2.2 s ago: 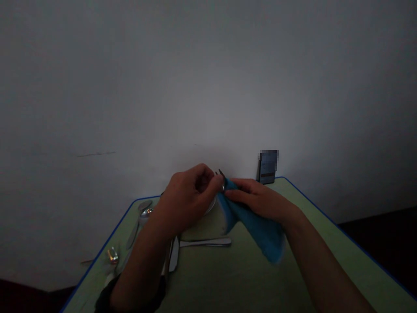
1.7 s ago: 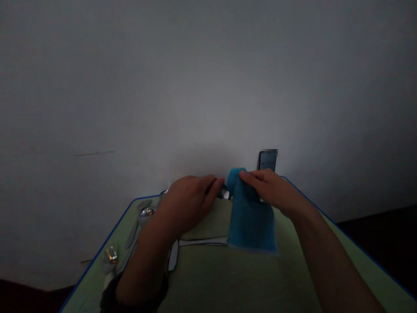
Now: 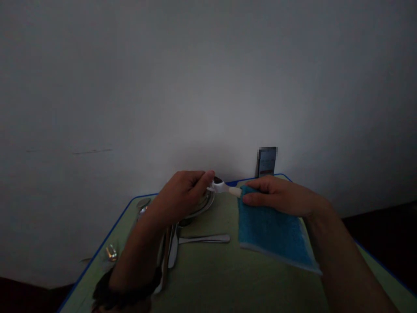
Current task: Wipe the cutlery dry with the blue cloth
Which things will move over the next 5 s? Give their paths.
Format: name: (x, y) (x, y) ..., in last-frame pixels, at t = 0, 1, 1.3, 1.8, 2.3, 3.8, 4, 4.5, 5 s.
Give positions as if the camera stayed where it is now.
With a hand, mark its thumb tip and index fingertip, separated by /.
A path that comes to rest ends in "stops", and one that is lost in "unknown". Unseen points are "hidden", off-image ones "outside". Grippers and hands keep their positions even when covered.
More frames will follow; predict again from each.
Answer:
blue cloth: (274, 231) (261, 226) (256, 225) (254, 226) (268, 228) (282, 235) (291, 239) (275, 222) (244, 248)
white-handled fork: (232, 190) (238, 196) (237, 196) (239, 192) (241, 188) (220, 195) (222, 197) (217, 195) (223, 213)
left hand: (217, 176)/(211, 196) (222, 190)/(220, 193) (223, 194)/(222, 197) (230, 188)/(227, 191) (205, 172)/(203, 177) (217, 185)/(213, 199) (218, 187)/(213, 201) (211, 185)/(208, 195) (219, 195)/(214, 208)
right hand: (244, 201)/(239, 208) (239, 202)/(242, 208) (236, 200)/(241, 207) (232, 196)/(233, 201) (247, 199)/(243, 205) (255, 208)/(248, 211) (264, 215)/(251, 211) (259, 199)/(254, 203) (229, 215)/(221, 227)

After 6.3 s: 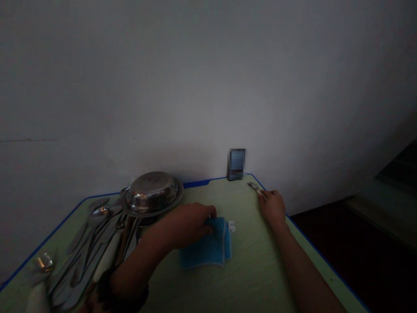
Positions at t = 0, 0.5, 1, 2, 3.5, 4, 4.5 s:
blue cloth: (208, 246) (209, 239) (213, 204) (207, 209) (205, 197) (204, 194) (199, 204)
shallow steel bowl: (153, 192) (153, 192) (153, 192) (150, 195) (150, 182) (151, 198) (151, 198)
left hand: (210, 229)/(214, 223) (212, 222)/(217, 218) (192, 203)/(195, 200) (129, 220)/(132, 185) (140, 203)/(141, 214) unknown
right hand: (260, 195)/(261, 192) (251, 189)/(250, 187) (223, 202)/(225, 198) (214, 212)/(215, 212) (212, 199)/(214, 201) (211, 198)/(213, 201) (203, 209)/(208, 210)

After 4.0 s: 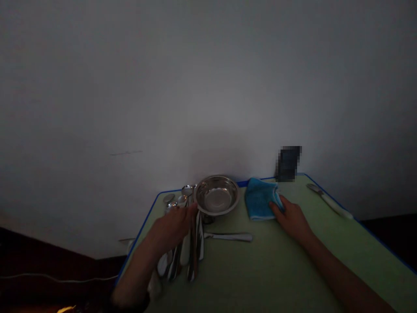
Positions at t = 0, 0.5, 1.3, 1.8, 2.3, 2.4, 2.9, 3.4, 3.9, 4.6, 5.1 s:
blue cloth: (262, 199) (257, 209) (249, 208) (237, 208) (275, 203) (282, 205) (270, 238) (276, 219) (283, 248) (296, 257) (282, 251)
white-handled fork: (154, 278) (154, 278) (154, 278) (140, 275) (211, 227) (228, 213) (246, 225) (261, 235) (261, 242) (272, 236) (261, 231)
right hand: (272, 204)/(272, 206) (264, 215)/(267, 216) (246, 220)/(246, 216) (240, 212)/(239, 210) (280, 187)/(279, 185) (287, 188)/(285, 187) (281, 204)/(264, 224) (274, 209)/(270, 204) (268, 248)/(256, 236) (272, 219)/(264, 222) (279, 234)/(257, 222)

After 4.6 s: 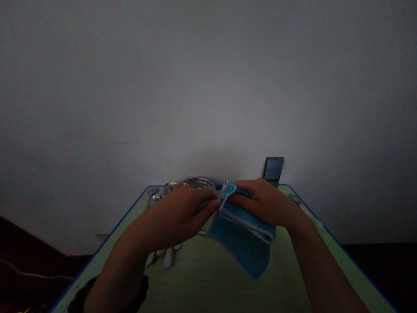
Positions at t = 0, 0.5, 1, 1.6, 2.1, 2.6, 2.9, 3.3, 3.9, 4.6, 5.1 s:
blue cloth: (242, 230) (234, 225) (235, 231) (235, 222) (235, 225) (234, 225) (234, 225) (235, 225) (234, 224) (236, 232) (237, 218)
white-handled fork: (218, 201) (215, 201) (216, 202) (215, 202) (215, 203) (215, 203) (215, 203) (216, 204) (216, 203) (216, 201) (203, 193)
left hand: (220, 205)/(217, 213) (217, 208)/(216, 213) (218, 206)/(214, 213) (217, 206)/(215, 213) (217, 207)/(214, 214) (217, 207)/(215, 216) (218, 207)/(214, 215) (218, 208)/(216, 217) (219, 208)/(215, 215) (219, 206)/(215, 214) (201, 196)/(205, 194)
right hand: (229, 198)/(225, 203) (234, 212)/(220, 203) (227, 207)/(221, 209) (235, 210)/(219, 202) (232, 211)/(220, 206) (232, 210)/(220, 207) (231, 211)/(222, 208) (228, 213)/(221, 209) (235, 210)/(225, 209) (226, 207)/(221, 208) (235, 195)/(232, 199)

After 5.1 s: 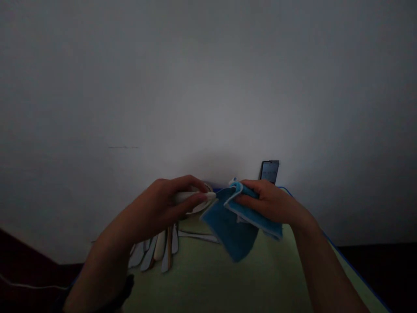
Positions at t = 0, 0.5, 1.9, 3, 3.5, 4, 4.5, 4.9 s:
blue cloth: (240, 221) (243, 229) (243, 226) (255, 230) (256, 229) (242, 213) (246, 217) (248, 216)
white-handled fork: (207, 197) (209, 201) (217, 200) (220, 202) (220, 196) (221, 197) (220, 197) (221, 201)
left hand: (205, 199)/(208, 197) (210, 202)/(208, 204) (220, 197)/(216, 201) (222, 211)/(221, 199) (218, 203)/(214, 195) (221, 205)/(221, 197) stops
right hand: (237, 199)/(234, 202) (237, 210)/(232, 209) (226, 216)/(219, 201) (235, 200)/(236, 203) (241, 207)/(229, 201) (236, 197)/(235, 190) (238, 196)/(237, 190) (237, 193)/(235, 181)

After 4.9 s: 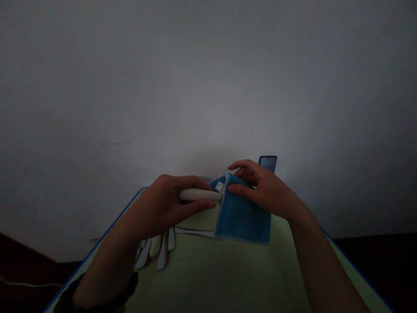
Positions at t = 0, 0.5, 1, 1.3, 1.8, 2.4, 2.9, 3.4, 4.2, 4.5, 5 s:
blue cloth: (242, 212) (244, 225) (252, 228) (252, 231) (250, 225) (250, 228) (249, 229) (250, 229) (253, 226) (257, 222) (260, 217)
white-handled fork: (214, 197) (212, 195) (214, 198) (216, 201) (213, 205) (211, 208) (211, 206) (210, 206) (211, 208) (209, 202) (209, 203)
left hand: (212, 202)/(213, 195) (212, 203)/(212, 195) (214, 207)/(210, 202) (215, 210)/(208, 211) (212, 203)/(213, 205) (211, 198)/(211, 204) (212, 204)/(212, 206) (216, 210)/(215, 203) (212, 212)/(209, 208) (208, 206)/(211, 207) (206, 206)/(206, 210)
right hand: (231, 188)/(230, 176) (228, 213)/(228, 210) (231, 206)/(227, 209) (234, 209)/(228, 209) (232, 208)/(226, 203) (230, 211)/(222, 206) (229, 212)/(225, 209) (230, 213)/(223, 208) (234, 208)/(226, 206) (242, 199)/(240, 203) (242, 199)/(240, 202)

